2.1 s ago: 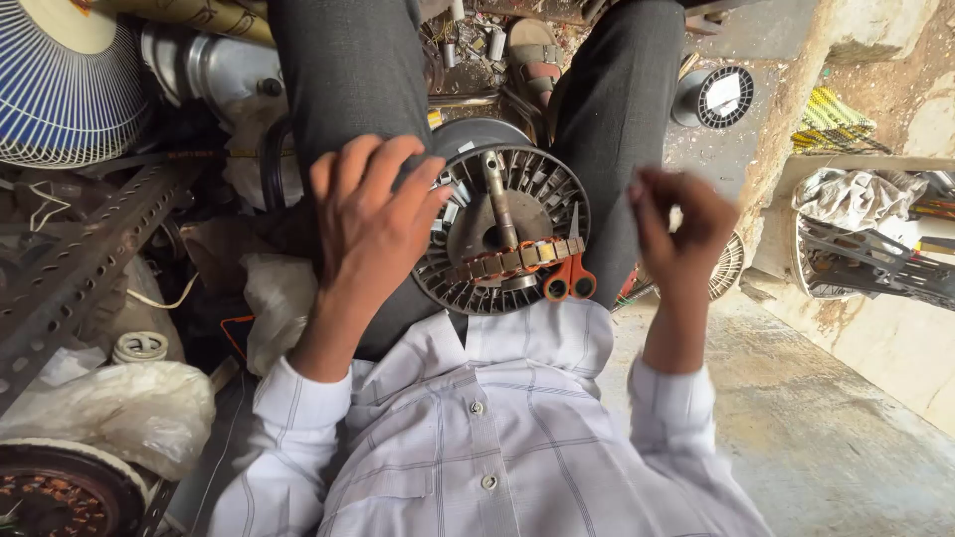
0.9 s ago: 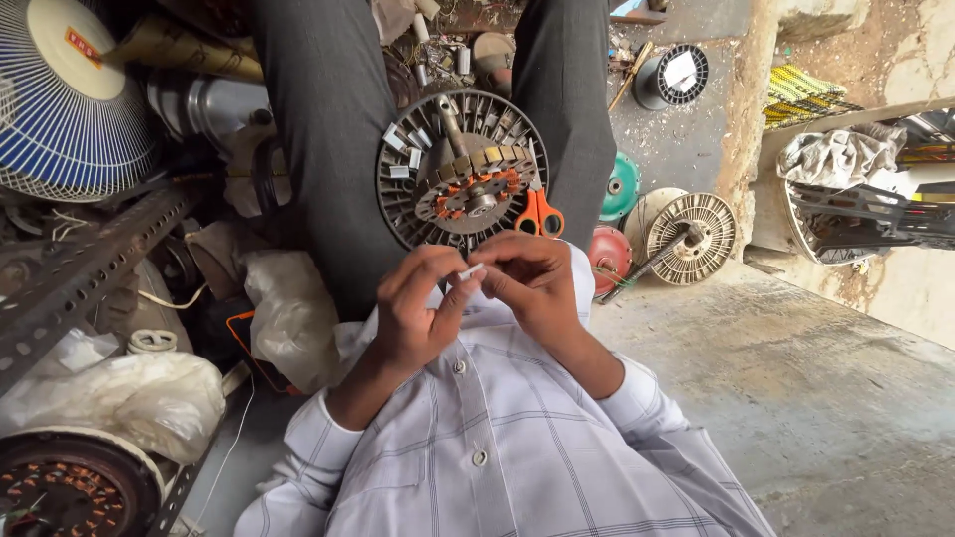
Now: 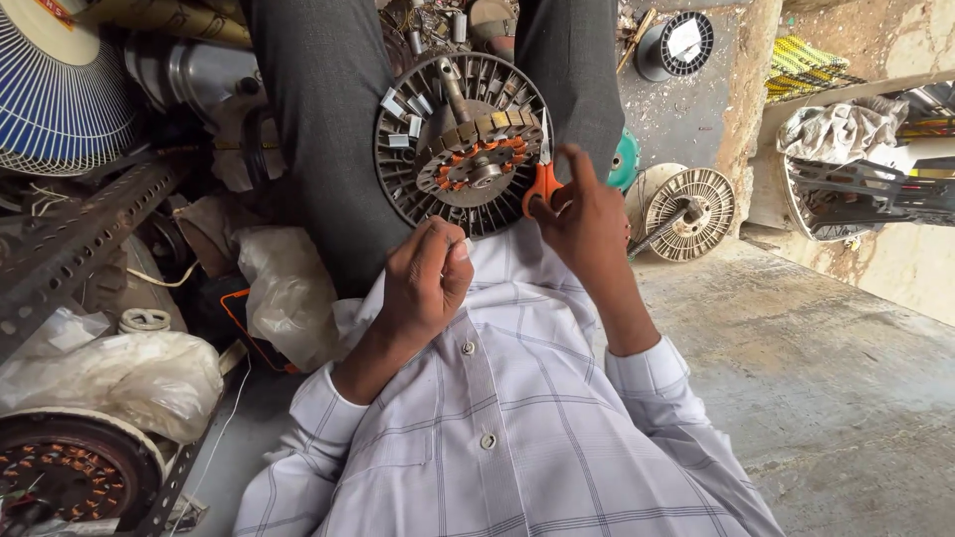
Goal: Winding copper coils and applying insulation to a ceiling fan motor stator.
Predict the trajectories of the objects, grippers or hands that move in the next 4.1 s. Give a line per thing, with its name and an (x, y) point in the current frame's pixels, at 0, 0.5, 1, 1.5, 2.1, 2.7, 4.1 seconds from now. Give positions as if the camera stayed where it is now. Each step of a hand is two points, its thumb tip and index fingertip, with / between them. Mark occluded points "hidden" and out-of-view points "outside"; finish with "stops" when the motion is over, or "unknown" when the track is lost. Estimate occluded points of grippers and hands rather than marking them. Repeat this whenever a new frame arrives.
orange-handled scissors: (545, 170) (515, 289) (495, 278) (493, 276) (507, 253) (491, 260) (491, 257)
left hand: (461, 239)/(457, 245) (455, 229)/(454, 235) (455, 233)/(453, 238) (453, 231)/(450, 235) (451, 222)/(457, 233) (447, 220)/(452, 208) (445, 217)/(453, 220)
right hand: (534, 200)/(557, 152) (521, 331)/(506, 264) (505, 328)/(483, 269) (501, 326)/(484, 264) (526, 291)/(508, 251) (496, 307)/(488, 251) (511, 297)/(498, 244)

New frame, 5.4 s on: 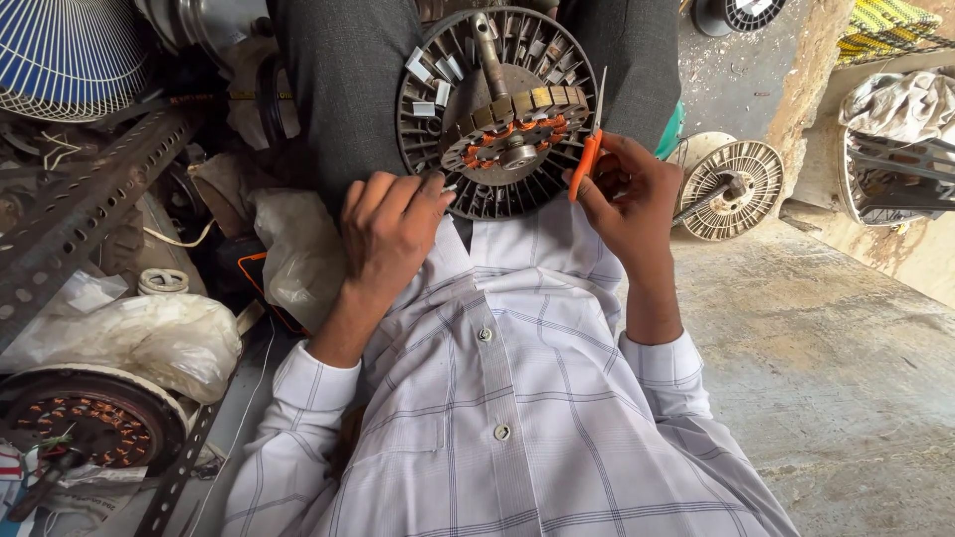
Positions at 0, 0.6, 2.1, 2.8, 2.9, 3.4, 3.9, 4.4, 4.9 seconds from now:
orange-handled scissors: (592, 143) (591, 142) (527, 264) (521, 277) (516, 272) (513, 271) (522, 263) (617, 186) (624, 181)
small white insulation piece: hidden hidden (502, 247) (491, 237) (487, 234) (484, 234) (477, 226) (443, 191) hidden
left hand: (453, 197)/(438, 178) (405, 107)/(398, 97) (487, 258)/(488, 254) (485, 238)/(486, 231) (482, 237)/(484, 232) (477, 231)/(483, 227) (477, 232)/(484, 236) (435, 183)/(429, 181) (414, 123)/(407, 113)
right hand: (571, 173)/(588, 140) (574, 171)/(586, 140) (515, 272)/(532, 236) (515, 338)/(506, 269) (515, 328)/(507, 264) (516, 322)/(503, 262) (539, 306)/(527, 257) (591, 225)/(607, 180) (595, 218)/(617, 175)

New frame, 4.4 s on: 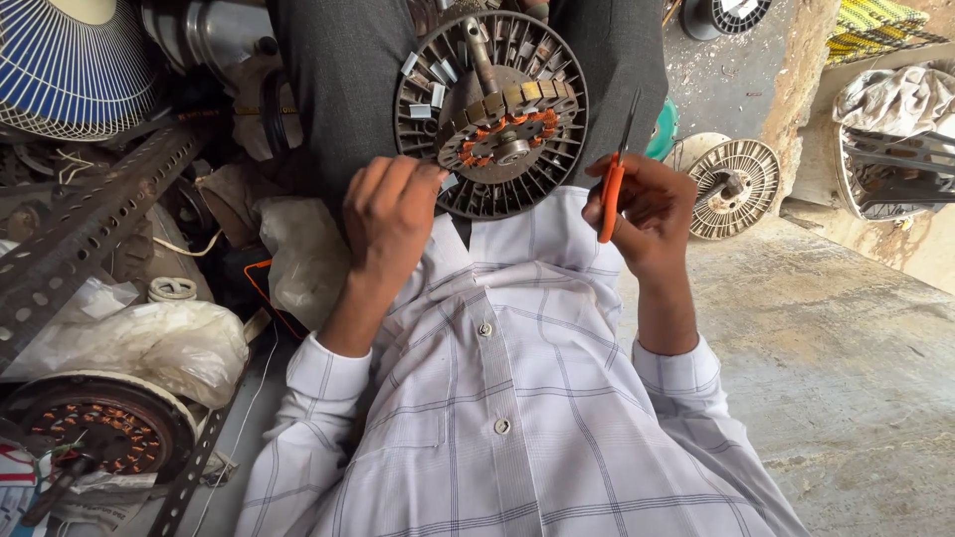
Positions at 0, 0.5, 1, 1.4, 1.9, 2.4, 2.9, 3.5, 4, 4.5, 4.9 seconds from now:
orange-handled scissors: (616, 169) (624, 165) (590, 195) (530, 233) (517, 264) (513, 257) (516, 255) (574, 206) (602, 183) (598, 196) (541, 219)
small white insulation piece: (421, 110) (424, 107) (422, 131) (496, 228) (490, 225) (487, 218) (487, 214) (462, 180) hidden hidden hidden
small white insulation piece: hidden hidden hidden hidden hidden hidden hidden hidden (417, 70) (413, 72) (503, 216)
left hand: (440, 173)/(434, 170) (420, 116)/(412, 106) (415, 129)/(418, 129) (487, 236)/(489, 224) (483, 218)/(480, 220) (483, 220)/(475, 226) (481, 217)/(472, 228) (458, 188)/(450, 186) (410, 87)/(395, 73) (408, 74)/(407, 69) (489, 230)/(493, 204)
right hand: (592, 207)/(606, 164) (596, 202)/(616, 160) (566, 215)/(574, 182) (505, 246)/(515, 219) (511, 319)/(500, 258) (512, 314)/(497, 250) (524, 302)/(508, 255) (554, 247)/(555, 211) (574, 215)/(584, 184) (567, 216)/(579, 182) (510, 228)/(524, 203)

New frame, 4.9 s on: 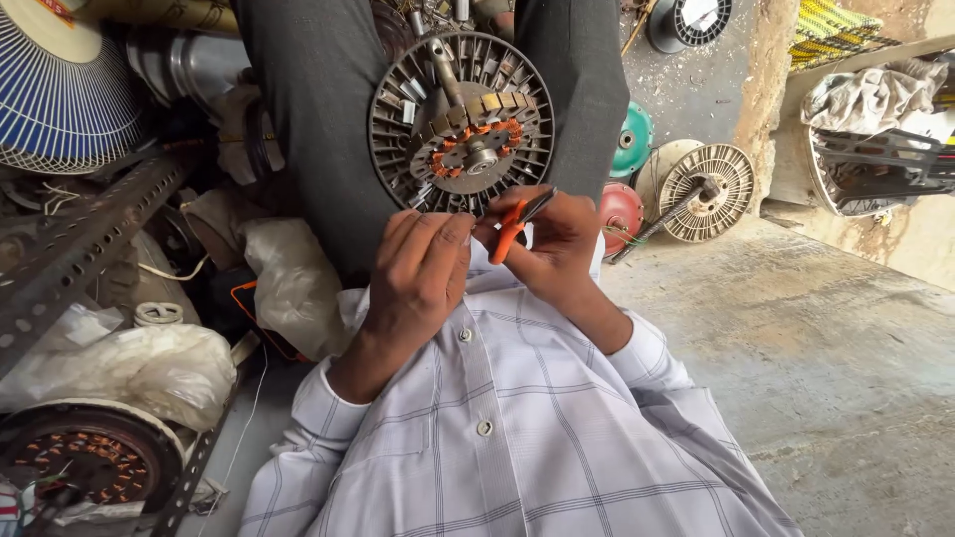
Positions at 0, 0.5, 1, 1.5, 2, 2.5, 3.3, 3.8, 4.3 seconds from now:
orange-handled scissors: (515, 224) (512, 248) (497, 257) (506, 250) (587, 182) (591, 176) (592, 181) (527, 217) (502, 255)
small white insulation piece: (477, 222) (466, 230) (459, 217) (457, 212) (422, 175) hidden hidden hidden hidden
small white insulation piece: hidden hidden hidden hidden hidden hidden (433, 85) (483, 226) (461, 238)
left hand: (465, 237)/(467, 211) (465, 225)/(460, 234) (463, 219)/(458, 227) (456, 212)/(456, 229) (414, 185)/(416, 172) (428, 110)/(409, 76) (416, 95)/(427, 89) (468, 232)/(471, 219) (456, 231)/(451, 236)
right hand: (486, 233)/(497, 209) (501, 267)/(507, 230) (501, 302)/(487, 244) (523, 284)/(503, 248) (559, 217)/(569, 192) (562, 204)/(572, 180) (561, 213)/(571, 185) (493, 234)/(505, 208) (490, 291)/(492, 245)

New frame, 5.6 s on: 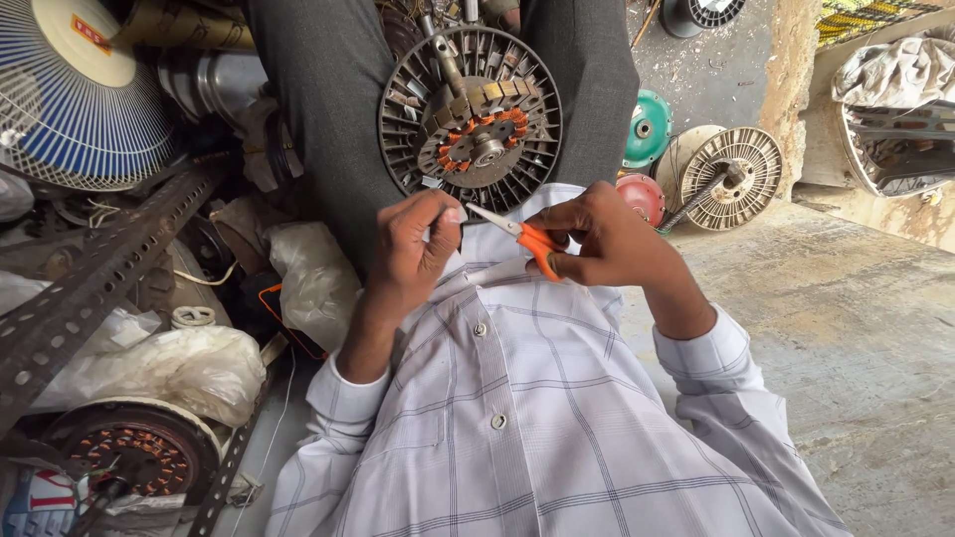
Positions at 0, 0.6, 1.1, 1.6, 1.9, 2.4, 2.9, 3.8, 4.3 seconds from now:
orange-handled scissors: (524, 236) (629, 191) (630, 189) (530, 208) (520, 205) (511, 214) (490, 256) (501, 236) (554, 146)
small white insulation piece: (461, 213) (417, 183) hidden hidden hidden hidden hidden hidden hidden
small white insulation piece: hidden hidden (387, 131) (470, 235) (475, 235) (463, 241) (446, 230) (448, 218) (420, 190)
left hand: (457, 207)/(453, 222) (395, 179)/(395, 161) (381, 133)/(378, 123) (465, 246)/(457, 232) (477, 257)/(464, 232) (455, 237)/(455, 245) (443, 229)/(444, 236) (452, 222)/(451, 245) (421, 197)/(410, 191)
right hand: (544, 267)/(525, 235) (584, 216)/(602, 170) (579, 201)/(600, 157) (480, 240)/(496, 209) (487, 236)/(502, 211) (471, 252)/(483, 218) (485, 317)/(477, 266) (505, 275)/(500, 249) (528, 148)/(539, 132)

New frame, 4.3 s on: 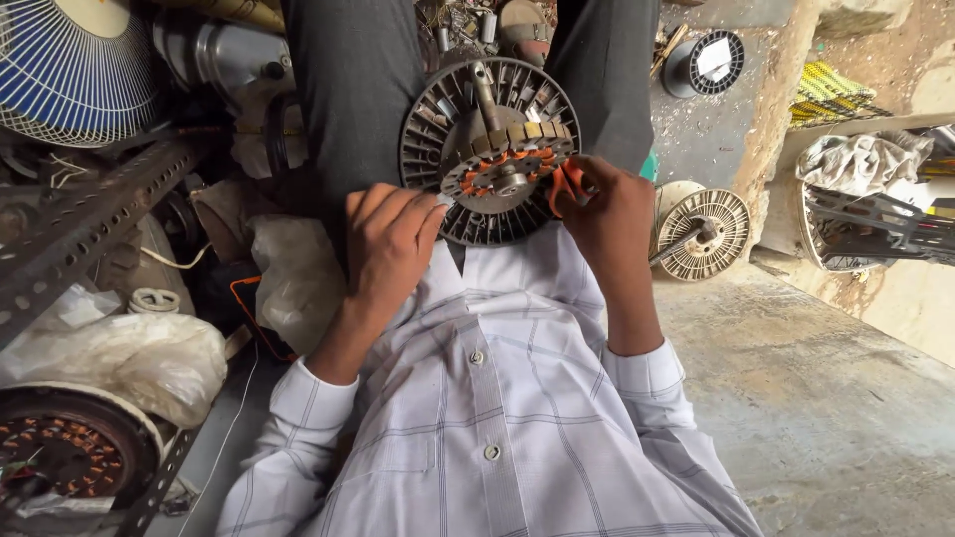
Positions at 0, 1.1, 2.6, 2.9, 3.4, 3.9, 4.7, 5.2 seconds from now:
fan stator with copper coils and shaft: (504, 167) (504, 167) (481, 159) (480, 158) (481, 159) (476, 160) (478, 169) (480, 172)
left hand: (445, 208)/(435, 200) (485, 305)/(468, 301) (476, 180)/(470, 156) (475, 182)/(471, 154) (478, 178)/(477, 149) (473, 180)/(470, 143) (479, 191)/(471, 175) (480, 198)/(472, 171)
right hand: (555, 178)/(569, 165) (486, 306)/(484, 270) (497, 172)/(493, 160) (503, 175)/(492, 160) (500, 171)/(492, 158) (498, 179)/(486, 160) (497, 176)/(482, 171) (501, 181)/(487, 173)

